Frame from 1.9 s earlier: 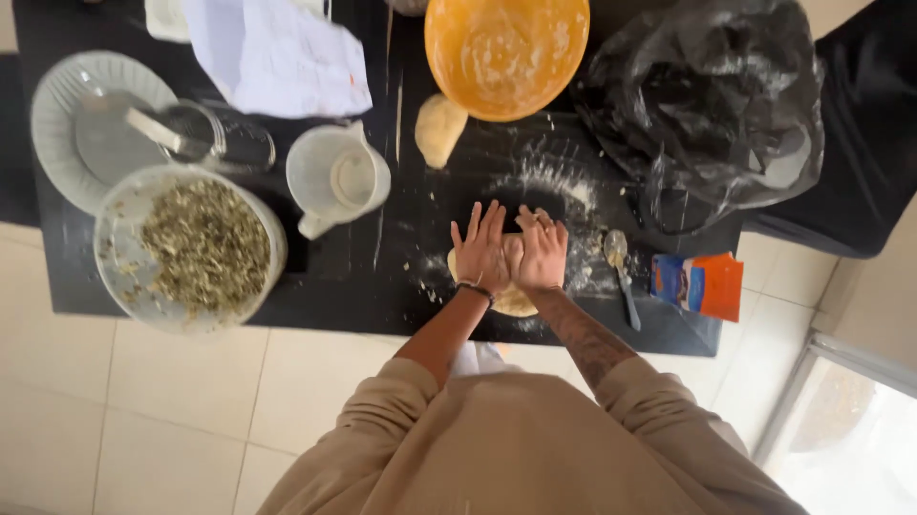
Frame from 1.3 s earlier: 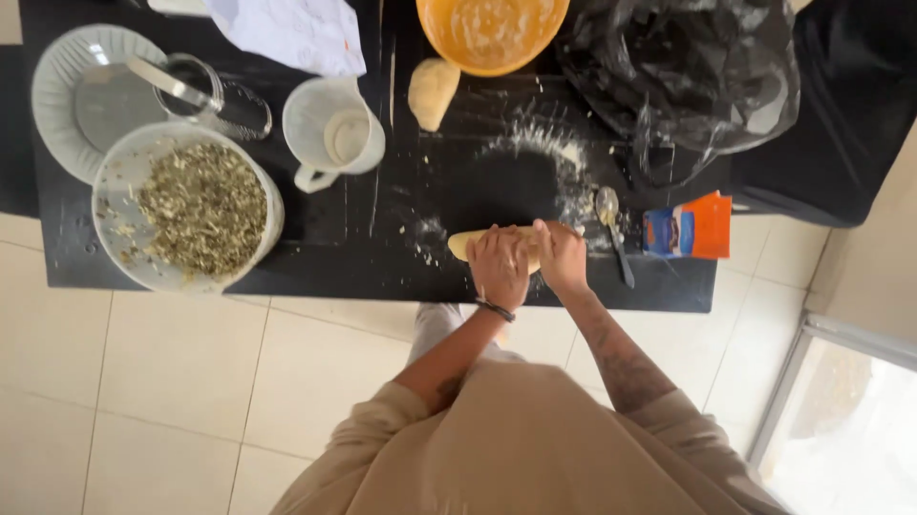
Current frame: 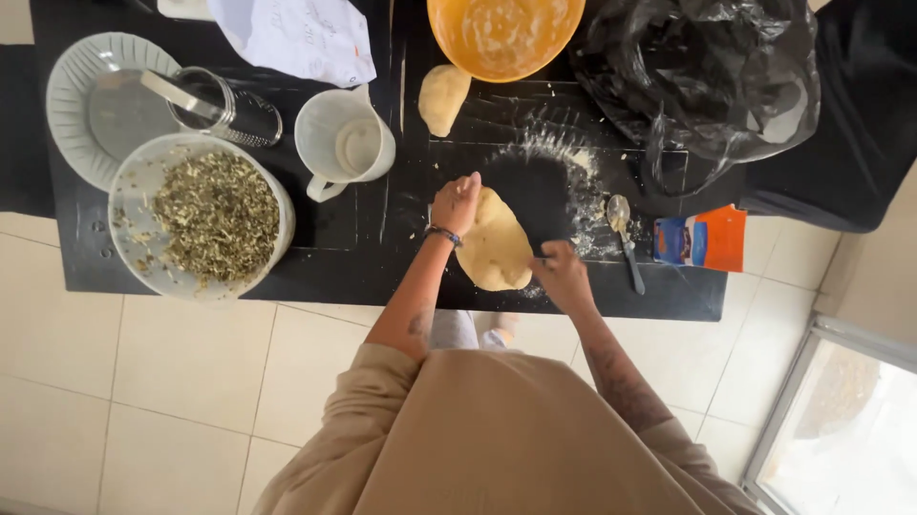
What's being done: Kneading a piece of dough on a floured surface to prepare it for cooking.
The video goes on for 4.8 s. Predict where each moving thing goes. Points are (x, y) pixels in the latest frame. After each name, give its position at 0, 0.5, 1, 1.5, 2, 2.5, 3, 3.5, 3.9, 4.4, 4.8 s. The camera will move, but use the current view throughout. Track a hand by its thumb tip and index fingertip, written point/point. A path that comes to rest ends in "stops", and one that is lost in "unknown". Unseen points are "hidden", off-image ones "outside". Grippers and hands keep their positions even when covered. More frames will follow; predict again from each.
large piece of yellow dough: (494, 240) (492, 251) (505, 236) (498, 243) (501, 245) (491, 243) (502, 223) (494, 231) (497, 242) (495, 256) (506, 229)
left hand: (478, 186)/(477, 201) (468, 219)/(474, 213) (481, 167)/(458, 144) (503, 218)/(496, 204) (495, 195)/(482, 167) (499, 235)/(494, 239) (531, 186)/(527, 166) (462, 182)/(458, 190) (472, 192)/(483, 192) (454, 230)/(455, 222) (453, 212)/(452, 206)
right hand: (526, 265)/(547, 254) (477, 245)/(474, 227) (483, 184)/(488, 148) (511, 225)/(511, 218) (506, 194)/(515, 163) (511, 243)/(512, 244) (532, 202)/(538, 199) (496, 267)/(529, 238) (492, 182)/(495, 183) (483, 229)/(483, 204) (474, 173)/(479, 147)

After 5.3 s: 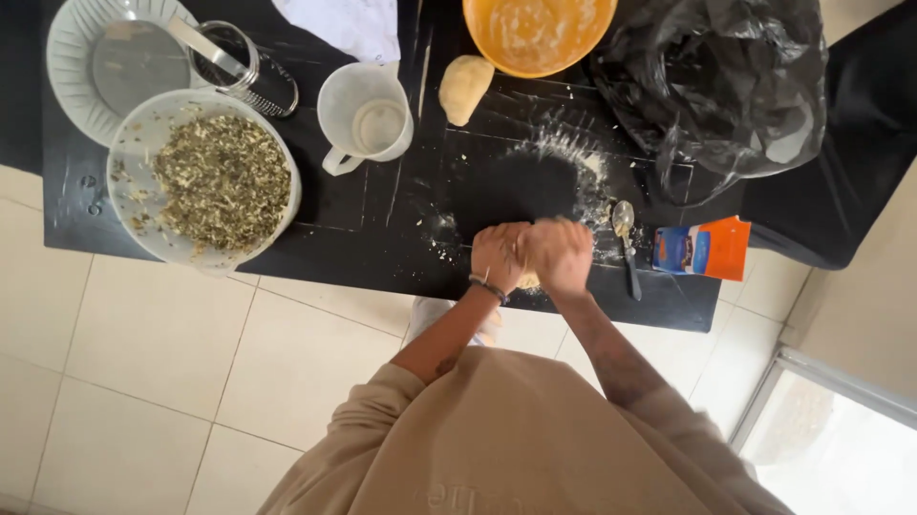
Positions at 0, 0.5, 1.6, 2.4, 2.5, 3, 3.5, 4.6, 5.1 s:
large piece of yellow dough: (527, 266) (527, 247) (533, 229) (533, 259) (543, 267) (527, 257) (525, 253) (534, 254) (531, 235)
left hand: (526, 239)/(526, 235) (514, 197)/(503, 167) (551, 165)/(560, 147) (502, 223)/(515, 217) (521, 231)/(534, 224) (463, 248)/(462, 224) (464, 237)/(469, 227) (466, 227)/(481, 226) (448, 242)/(445, 225)
right hand: (538, 238)/(540, 240) (534, 193)/(536, 178) (545, 237)/(571, 226) (536, 273)/(545, 260) (557, 272)/(562, 266) (506, 216)/(516, 193) (517, 281)/(528, 243) (511, 285)/(517, 261) (461, 224)/(468, 186)

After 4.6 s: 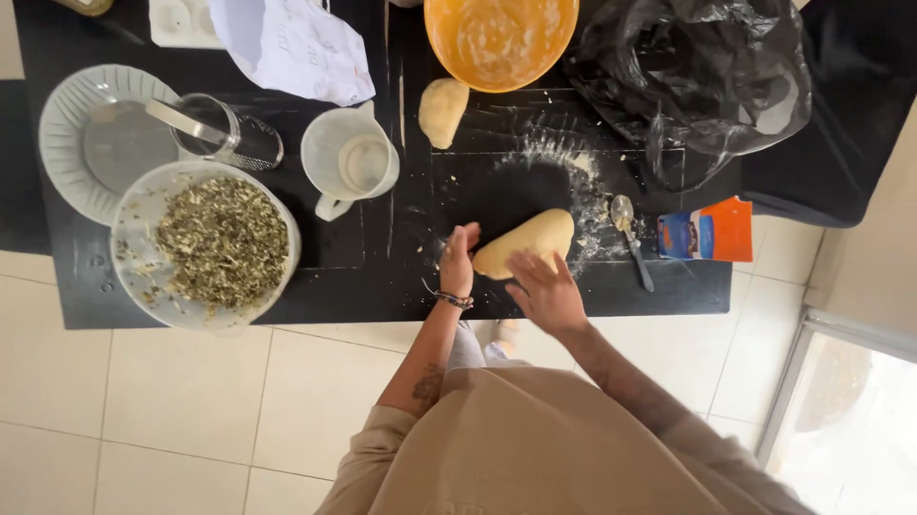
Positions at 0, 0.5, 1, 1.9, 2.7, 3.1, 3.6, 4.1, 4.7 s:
large piece of yellow dough: (527, 245) (521, 225) (519, 213) (504, 237) (509, 235) (501, 239) (512, 208) (505, 240) (502, 263)
left hand: (457, 228)/(473, 223) (439, 249)/(434, 231) (502, 215)/(479, 210) (498, 195)/(492, 188) (510, 196)/(499, 194) (513, 236)/(510, 216) (516, 158)/(513, 129) (472, 196)/(481, 208) (493, 222)/(490, 222)
right hand: (510, 280)/(512, 255) (450, 228)/(449, 189) (536, 204)/(556, 181) (493, 201)/(495, 187) (515, 205)/(519, 180) (520, 223)/(522, 215) (538, 164)/(548, 173) (519, 237)/(536, 218) (502, 245)/(501, 229)

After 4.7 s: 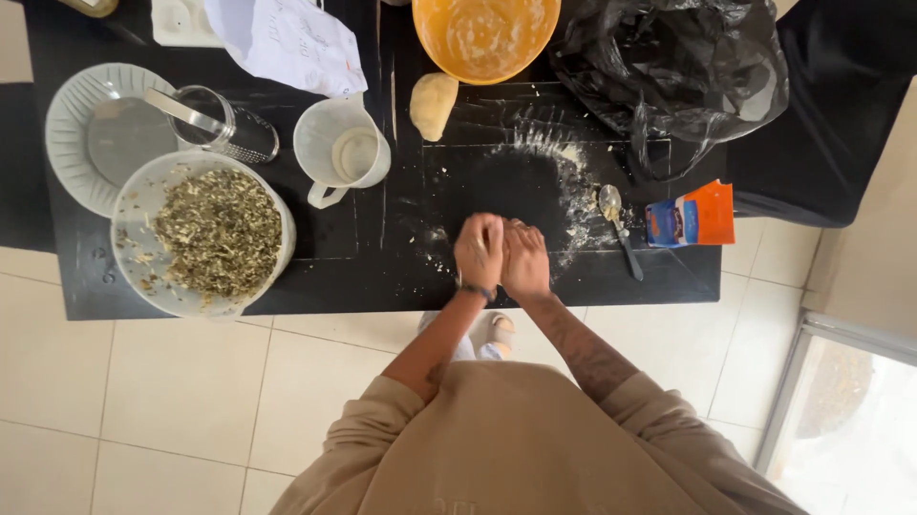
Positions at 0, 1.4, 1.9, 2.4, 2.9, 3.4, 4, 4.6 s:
large piece of yellow dough: (502, 260) (503, 243) (504, 223) (512, 258) (513, 264) (499, 246) (503, 249) (507, 253)
left hand: (492, 220)/(490, 221) (517, 230)/(518, 209) (516, 216)/(520, 184) (495, 239)/(486, 220) (492, 268)/(493, 232) (458, 275)/(457, 230) (458, 221)/(462, 209) (505, 225)/(487, 231)
right hand: (501, 243)/(501, 228) (515, 225)/(523, 211) (523, 209)/(531, 190) (528, 277)/(545, 243) (530, 289)/(545, 268) (545, 286)/(558, 262) (574, 246)/(561, 239) (539, 231)/(533, 243)

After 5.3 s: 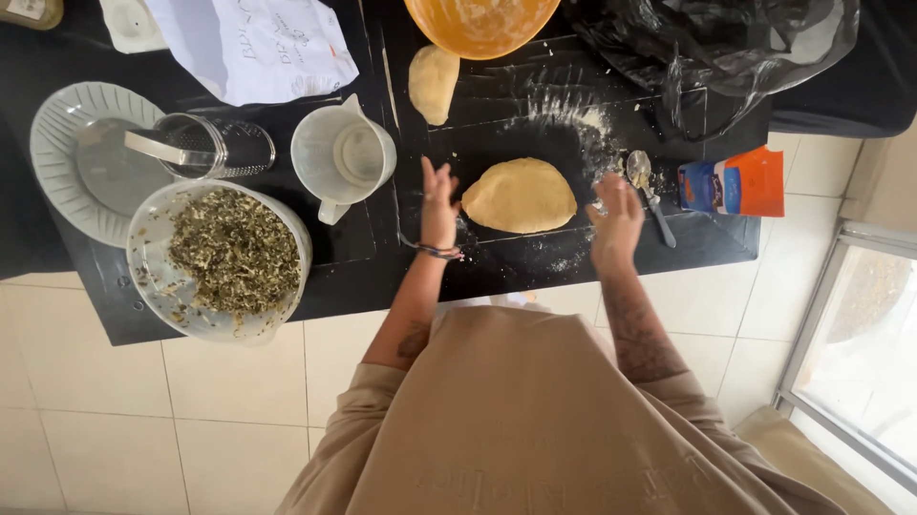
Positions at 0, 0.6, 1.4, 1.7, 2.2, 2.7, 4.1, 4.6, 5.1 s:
large piece of yellow dough: (520, 196) (522, 197) (527, 200) (554, 168) (521, 196) (529, 196) (551, 195) (524, 205) (529, 209)
left hand: (447, 172)/(430, 155) (489, 189)/(485, 164) (505, 169)/(495, 177) (483, 146)/(495, 108) (518, 194)/(486, 174) (535, 194)/(495, 175) (551, 267)/(552, 194) (523, 261)/(530, 221) (535, 232)/(517, 180)
right hand: (619, 182)/(612, 174) (613, 190)/(603, 181) (542, 207)/(553, 200) (565, 231)/(586, 207) (540, 199)/(568, 165) (541, 203)/(544, 185) (646, 186)/(612, 174) (574, 206)/(581, 189) (555, 210)/(559, 193)

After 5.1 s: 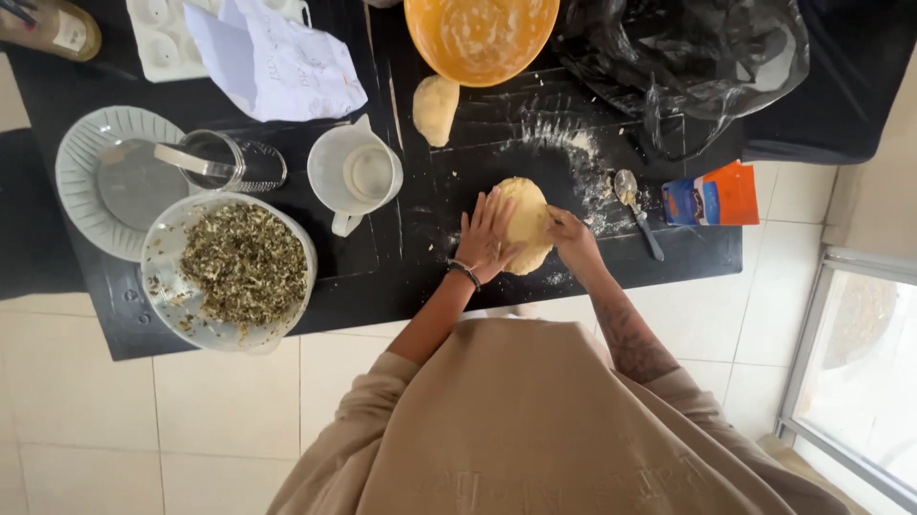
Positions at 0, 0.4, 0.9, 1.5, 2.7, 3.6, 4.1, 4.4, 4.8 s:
large piece of yellow dough: (520, 225) (515, 223) (522, 234) (537, 231) (519, 205) (516, 215) stops
white paper flour bag: (277, 61) (277, 61) (277, 61) (277, 61) (277, 61) (437, 45) (714, 189) (714, 229) (700, 210)
left hand: (526, 246)/(508, 198) (500, 213)/(481, 188) (509, 223)/(499, 218) (526, 240)/(505, 195) (501, 230)/(497, 180) (408, 105)/(404, 92) (523, 245)/(487, 181) (485, 257)/(466, 223) (483, 263)/(467, 238)
right hand: (545, 226)/(548, 211) (525, 212)/(545, 193) (537, 234)/(544, 208) (548, 226)/(552, 217) (554, 169)/(554, 152) (584, 149)/(578, 115) (745, 277)/(776, 225) (762, 290)/(813, 245) (750, 268)/(798, 223)

